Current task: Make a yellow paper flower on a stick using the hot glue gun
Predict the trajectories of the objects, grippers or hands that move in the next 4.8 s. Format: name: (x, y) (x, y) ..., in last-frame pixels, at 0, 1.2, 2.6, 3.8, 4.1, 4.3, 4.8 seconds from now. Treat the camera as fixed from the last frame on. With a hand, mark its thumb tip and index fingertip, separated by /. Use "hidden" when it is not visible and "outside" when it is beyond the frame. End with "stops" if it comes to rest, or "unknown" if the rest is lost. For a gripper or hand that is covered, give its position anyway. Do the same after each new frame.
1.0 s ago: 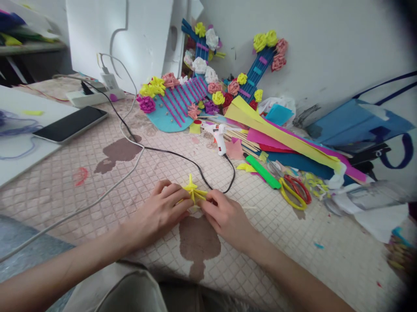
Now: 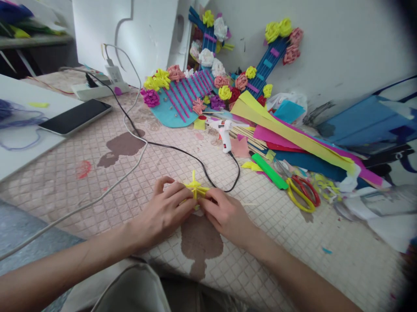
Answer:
left hand: (195, 207)/(195, 208) (193, 202)/(194, 205) (192, 199)/(190, 202) stops
right hand: (205, 208)/(198, 204) (201, 205)/(198, 207) (200, 201)/(197, 203) stops

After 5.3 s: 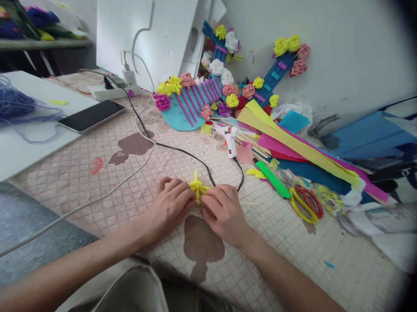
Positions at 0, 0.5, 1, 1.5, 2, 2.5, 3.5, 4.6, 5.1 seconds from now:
yellow paper flower: (197, 187) (197, 187) (197, 186) (197, 187) (197, 188) (197, 189) (197, 190) (203, 194) (203, 193)
right hand: (203, 205)/(200, 204) (203, 205)/(201, 205) (202, 203)/(201, 205) (203, 204)/(200, 204) (202, 204)/(198, 205) (203, 203)/(200, 206) (204, 202)/(201, 205) (204, 211)/(206, 218) (202, 210)/(206, 216)

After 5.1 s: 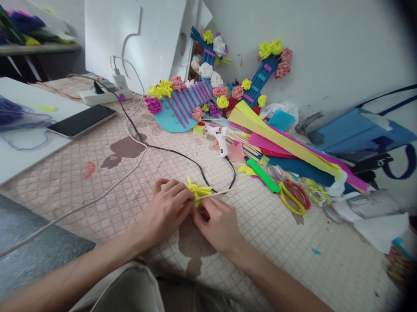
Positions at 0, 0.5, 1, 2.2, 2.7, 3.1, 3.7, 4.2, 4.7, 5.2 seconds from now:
right hand: (196, 207)/(200, 213) (201, 206)/(200, 214) (199, 207)/(201, 214) (203, 200)/(199, 200) (200, 202)/(198, 203) (200, 202)/(199, 202) stops

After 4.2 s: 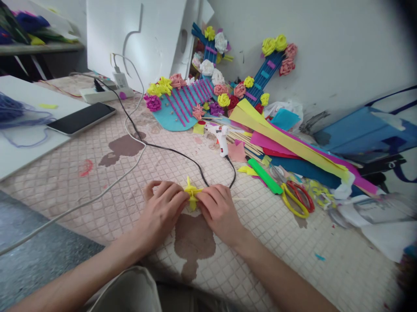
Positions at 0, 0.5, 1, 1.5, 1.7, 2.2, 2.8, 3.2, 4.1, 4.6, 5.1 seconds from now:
yellow paper flower: (192, 192) (193, 193) (194, 192) (193, 193) (192, 195) (193, 198) (193, 200) (193, 201) (194, 201) (195, 199) (189, 194)
thin wooden stick: (199, 200) (199, 199) (200, 199) (199, 198) (198, 198) (200, 203) (201, 204) (202, 206) (202, 204) (226, 200) (254, 179)
right hand: (199, 201)/(196, 201) (199, 201)/(195, 201) (200, 202)/(198, 201) (196, 207)/(199, 214) (194, 210)/(198, 217) (197, 204)/(196, 204) (198, 204)/(196, 204) (197, 203)/(197, 205) (202, 204)/(199, 203) (234, 202)/(232, 202) (253, 180)/(254, 181)

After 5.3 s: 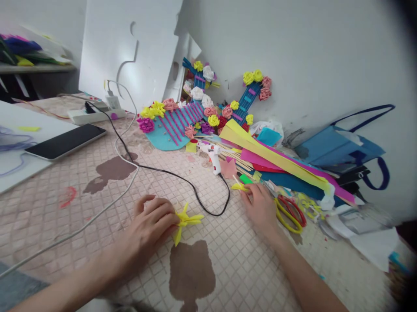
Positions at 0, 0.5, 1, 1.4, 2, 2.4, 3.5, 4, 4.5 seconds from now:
white hot glue gun: (212, 153) (213, 152) (238, 208) (228, 225) (227, 228) (240, 202) (237, 232) (229, 223) (233, 229)
right hand: (242, 190)/(244, 188) (209, 164)/(213, 167) (233, 228)/(234, 228) (230, 243)/(226, 238) (232, 245)/(229, 239) (239, 222)/(243, 233) (243, 250)/(239, 249) (234, 245)/(227, 237) (238, 249)/(229, 239)

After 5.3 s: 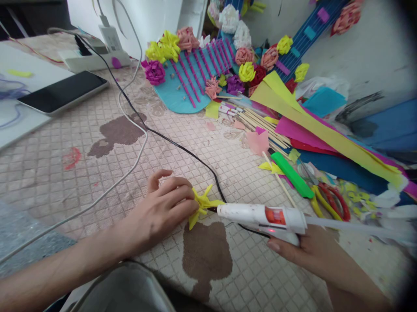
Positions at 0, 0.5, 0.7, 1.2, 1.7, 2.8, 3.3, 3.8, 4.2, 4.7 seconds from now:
white hot glue gun: (268, 218) (263, 219) (266, 215) (256, 217) (257, 219) (270, 221) (278, 214) (280, 209) (283, 206) (282, 202)
left hand: (195, 206)/(199, 209) (195, 208)/(199, 210) (196, 207)/(199, 210) (196, 208)/(200, 210) (195, 208)/(200, 210) (203, 207)/(202, 208) (203, 205)/(204, 190) (207, 203)/(206, 188) (208, 200)/(207, 186) (197, 194)/(200, 182)
right hand: (264, 238)/(252, 228) (262, 239)/(249, 221) (261, 237)/(248, 219) (255, 236)/(247, 228) (257, 236)/(247, 226) (272, 245)/(267, 239) (282, 244)/(268, 232) (287, 239)/(275, 233) (287, 237)/(279, 232) (284, 231)/(279, 228)

